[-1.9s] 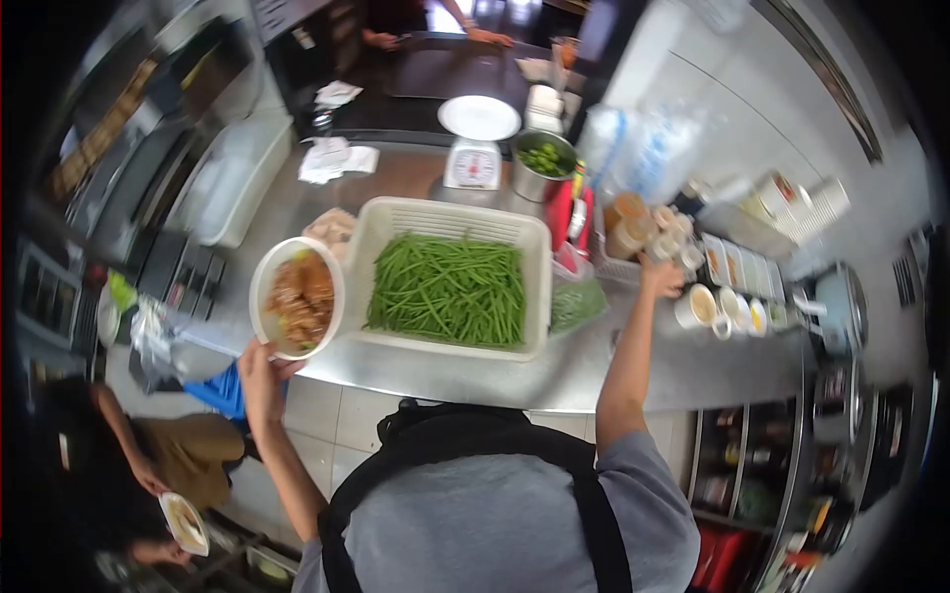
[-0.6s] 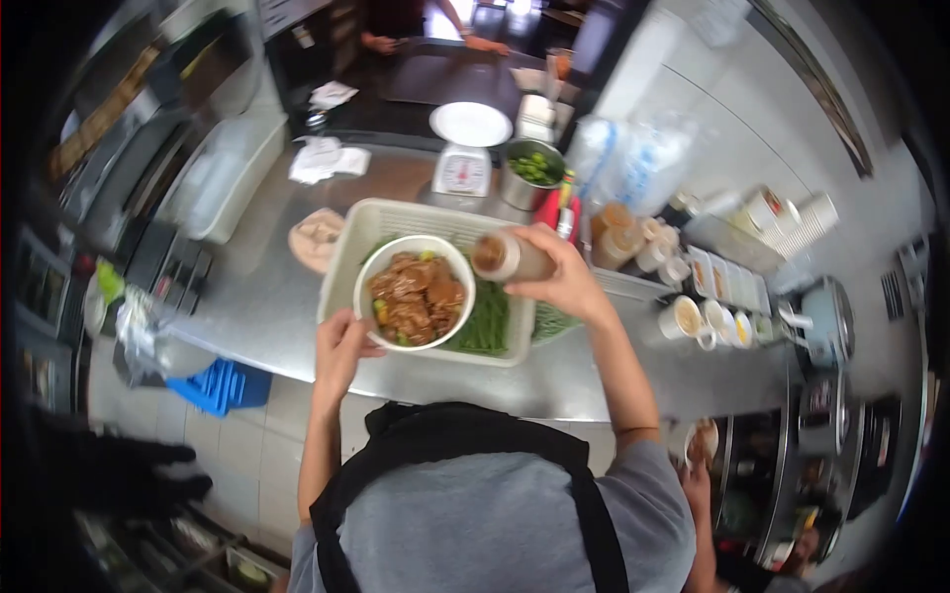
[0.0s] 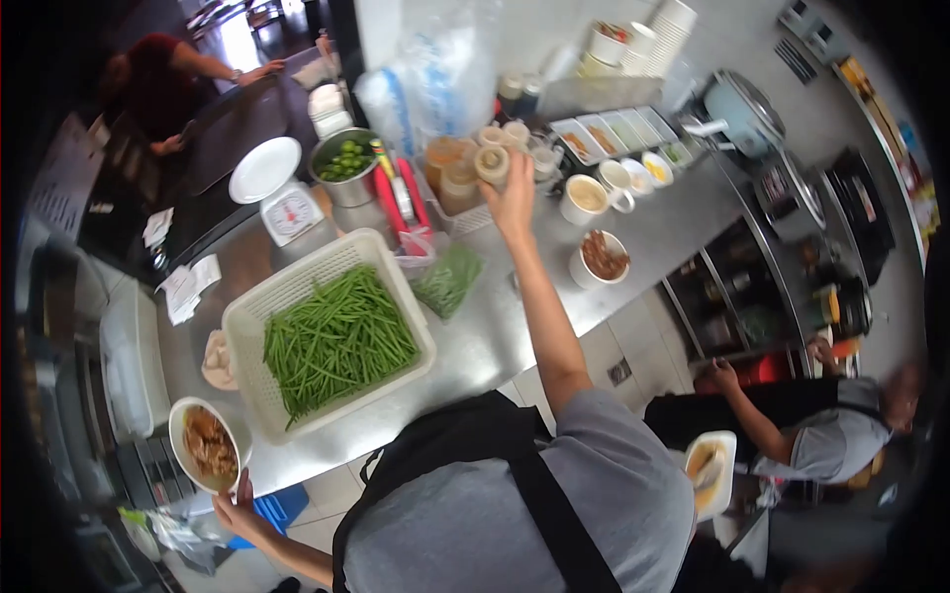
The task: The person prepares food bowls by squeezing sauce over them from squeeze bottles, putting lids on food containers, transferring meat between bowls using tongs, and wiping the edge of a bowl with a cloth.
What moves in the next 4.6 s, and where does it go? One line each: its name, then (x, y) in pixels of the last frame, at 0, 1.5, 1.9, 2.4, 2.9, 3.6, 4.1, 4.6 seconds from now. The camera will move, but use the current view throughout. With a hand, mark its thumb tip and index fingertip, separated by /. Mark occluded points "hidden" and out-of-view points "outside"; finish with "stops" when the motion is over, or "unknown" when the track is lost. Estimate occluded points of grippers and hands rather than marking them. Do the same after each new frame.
clear round plastic lid: hidden hidden hidden (101, 367) (123, 367) (162, 355) (139, 345) (181, 425)
clear round plastic lid: hidden hidden hidden (130, 348) (161, 348) (184, 347) (183, 339) (182, 363)
left hand: (217, 488)/(220, 481) (104, 356)/(103, 355) (93, 346)/(87, 347) (111, 395)/(104, 384) (113, 361)/(118, 358) (144, 347)/(150, 346) (145, 353)/(150, 344) (152, 426)/(156, 410)
right hand: (483, 184)/(508, 148) (185, 334)/(177, 317) (141, 350)/(134, 333) (106, 346)/(101, 332) (119, 358)/(111, 355) (157, 358)/(144, 351) (162, 355)/(161, 351) (181, 395)/(177, 383)

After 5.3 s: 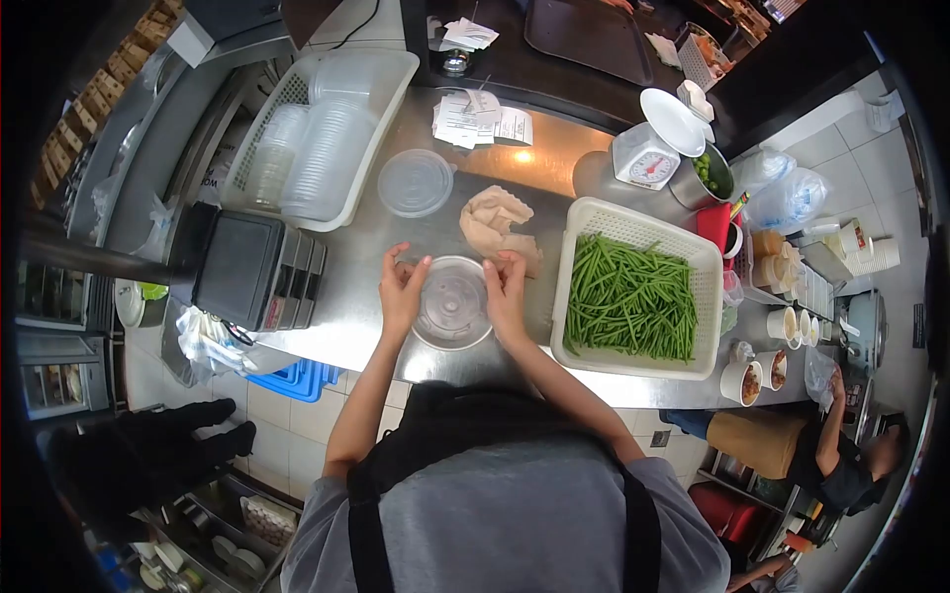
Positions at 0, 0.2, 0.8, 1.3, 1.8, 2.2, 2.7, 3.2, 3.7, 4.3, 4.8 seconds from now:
white paper bowl of meat and vegetables: (451, 304) (452, 303) (445, 315) (450, 354) (447, 354) (445, 348) (450, 341) (440, 334) (439, 324) stops
clear round plastic lid: (451, 301) (454, 301) (458, 317) (452, 353) (448, 351) (454, 345) (459, 341) (447, 331) stops
white basket of green beans: (637, 291) (637, 291) (637, 291) (637, 291) (637, 291) (637, 291) (637, 291) (637, 291) (611, 278) (620, 256) (610, 248)
left hand: (424, 264)/(409, 250) (430, 261)/(413, 246) (407, 280)/(417, 282) (423, 329)/(421, 316) (417, 319)/(425, 315) (423, 317)/(426, 304) (416, 299)/(426, 303) (410, 292)/(414, 285) (550, 290)/(564, 242) (623, 256)/(644, 197) (750, 311)/(756, 282)
right hand: (488, 268)/(500, 255) (481, 264)/(494, 254) (470, 280)/(473, 276) (453, 314)/(457, 310) (452, 314)/(455, 311) (456, 310)/(455, 305) (453, 303)/(456, 305) (585, 296)/(586, 282) (701, 340)/(712, 320) (741, 298)/(745, 297) (791, 311)/(793, 311)

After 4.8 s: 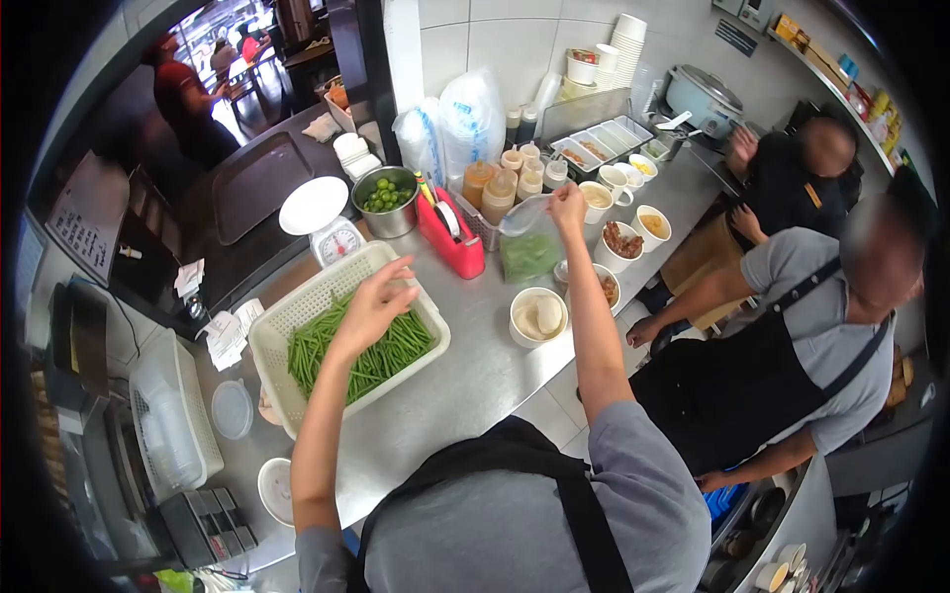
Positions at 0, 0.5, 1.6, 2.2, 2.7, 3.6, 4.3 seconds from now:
white paper bowl of meat and vegetables: (282, 491) (282, 491) (282, 491) (282, 491) (299, 492) (277, 481) (278, 468)
clear round plastic lid: (279, 491) (279, 491) (279, 491) (279, 491) (299, 489) (278, 481) (274, 467)
left hand: (413, 291)/(409, 258) (461, 247)/(479, 255) (480, 251)/(478, 255) (250, 397)/(238, 392) (278, 497)/(273, 493) (270, 487)/(264, 482) (181, 490)/(171, 476)
right hand: (553, 197)/(554, 194) (469, 235)/(475, 216) (561, 320)/(562, 315) (403, 429)/(395, 433) (337, 491)/(329, 488) (296, 472)/(284, 448) (337, 466)/(313, 444)

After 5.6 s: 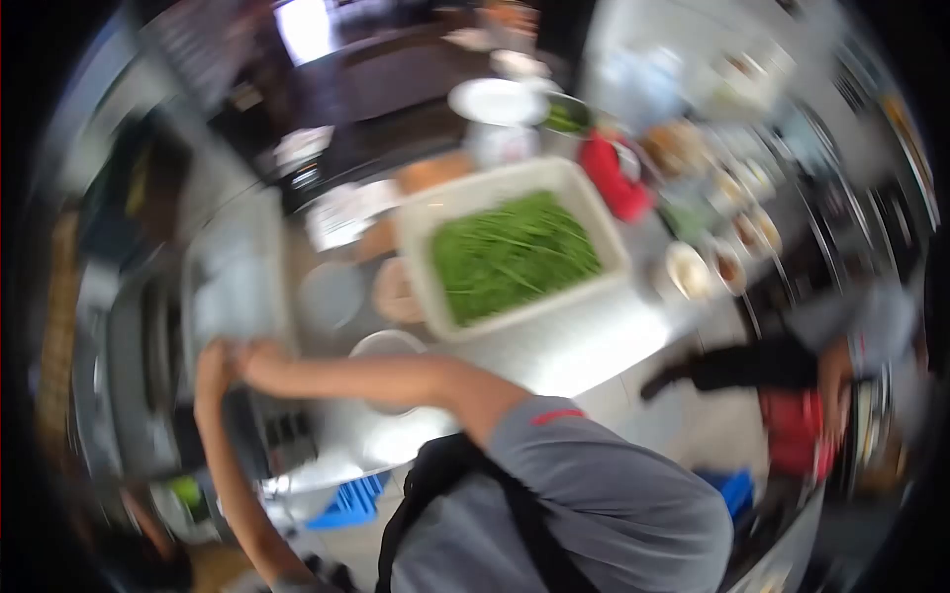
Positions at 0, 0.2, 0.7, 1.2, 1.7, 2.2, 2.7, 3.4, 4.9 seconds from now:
small clear plastic lid: hidden hidden (247, 353) (611, 362) (733, 347) (691, 265) (675, 260) (676, 259) (671, 265)
small clear plastic lid: hidden hidden (241, 352) (607, 362) (731, 357) (739, 305) (761, 281) (771, 228) (770, 229)
left hand: (236, 357)/(229, 348) (235, 362)/(231, 352) (223, 355)/(219, 344) (581, 367)/(573, 347) (717, 343)/(715, 350) (680, 265)/(681, 271) (653, 273)/(651, 276) (665, 252)/(647, 244) (650, 247)/(644, 245)
right hand: (244, 367)/(243, 363) (253, 374)/(253, 365) (251, 364)/(251, 347) (652, 333)/(650, 319) (758, 338)/(766, 325) (732, 292)/(725, 292) (760, 271)/(754, 268) (777, 227)/(783, 225) (668, 234)/(655, 239)

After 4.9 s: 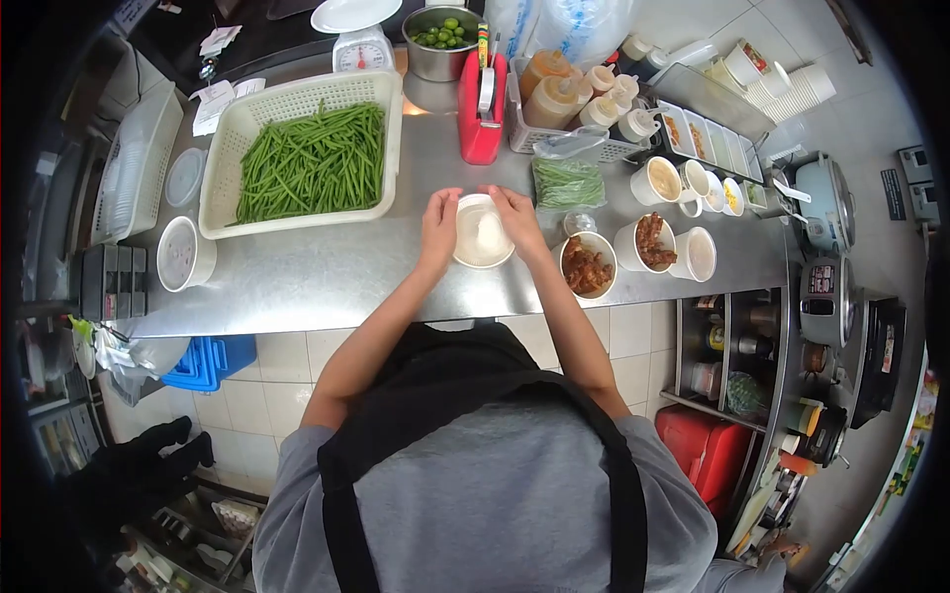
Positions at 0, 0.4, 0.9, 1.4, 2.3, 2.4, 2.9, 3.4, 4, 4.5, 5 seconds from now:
white paper bowl of rice: (481, 231) (479, 232) (480, 227) (482, 230) (482, 230) (479, 229) (483, 232) (475, 240) (469, 319) (270, 259) (160, 251)
small clear plastic lid: (481, 230) (479, 231) (480, 227) (482, 230) (482, 230) (479, 227) (487, 225) (493, 237) (472, 330) (253, 265) (150, 246)
left hand: (456, 196)/(458, 193) (468, 189)/(475, 198) (456, 194)/(460, 189) (471, 119)/(486, 135) (464, 196)/(462, 191) (459, 198)/(456, 192) (429, 201)/(456, 200) (495, 272)/(464, 208) (471, 325)/(473, 287) (218, 274)/(242, 236) (132, 271)/(140, 255)
right hand: (495, 188)/(483, 191) (501, 198)/(485, 207) (504, 192)/(516, 168) (490, 115)/(514, 105) (500, 271)/(494, 276) (498, 261)/(491, 271) (531, 219)/(500, 207) (532, 231)/(492, 212) (486, 293)/(475, 265) (723, 268)/(734, 269) (711, 258)/(709, 257)

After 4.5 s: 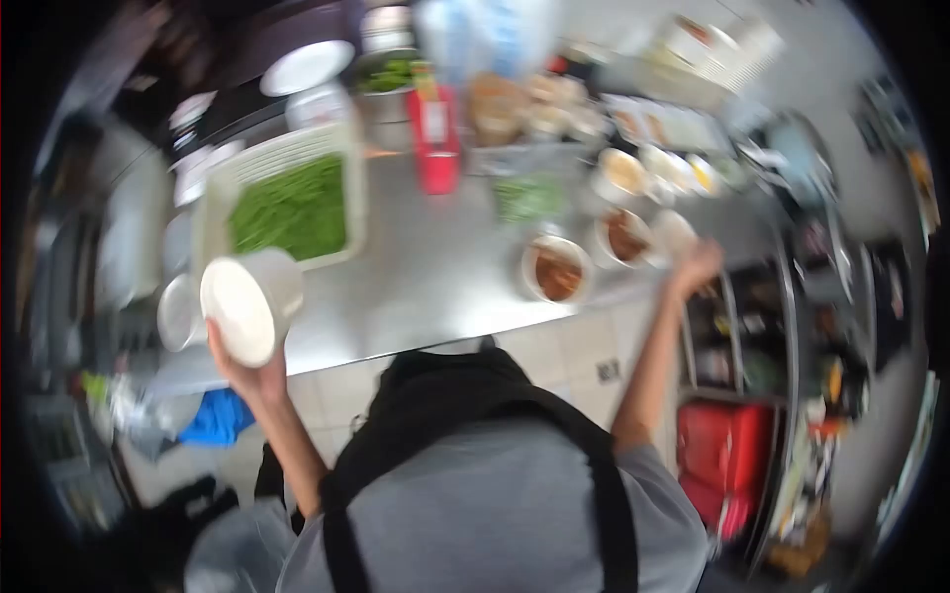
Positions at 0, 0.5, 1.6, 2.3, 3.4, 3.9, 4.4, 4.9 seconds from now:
white paper bowl of rice: (252, 304) (162, 312) stops
white paper cup of orange soup: (671, 237) (668, 237) (669, 277) (459, 268) (436, 265) stops
small clear plastic lid: (239, 311) (153, 308) stops
small clear plastic lid: (674, 236) (674, 235) (672, 276) (462, 266) (435, 264) stops
left hand: (210, 321)/(228, 288) (138, 332)/(144, 317) (665, 293)/(657, 265) (439, 244)/(445, 226) (396, 247)/(405, 239) (400, 250)/(407, 242) (405, 238)/(408, 237) (409, 238)/(420, 238)
right hand: (697, 244)/(709, 243) (689, 239)/(687, 238) (696, 292)/(681, 284) (501, 252)/(483, 237) (451, 260)/(462, 236) (448, 282)/(462, 245) (453, 235)/(442, 232) (444, 231)/(432, 236)

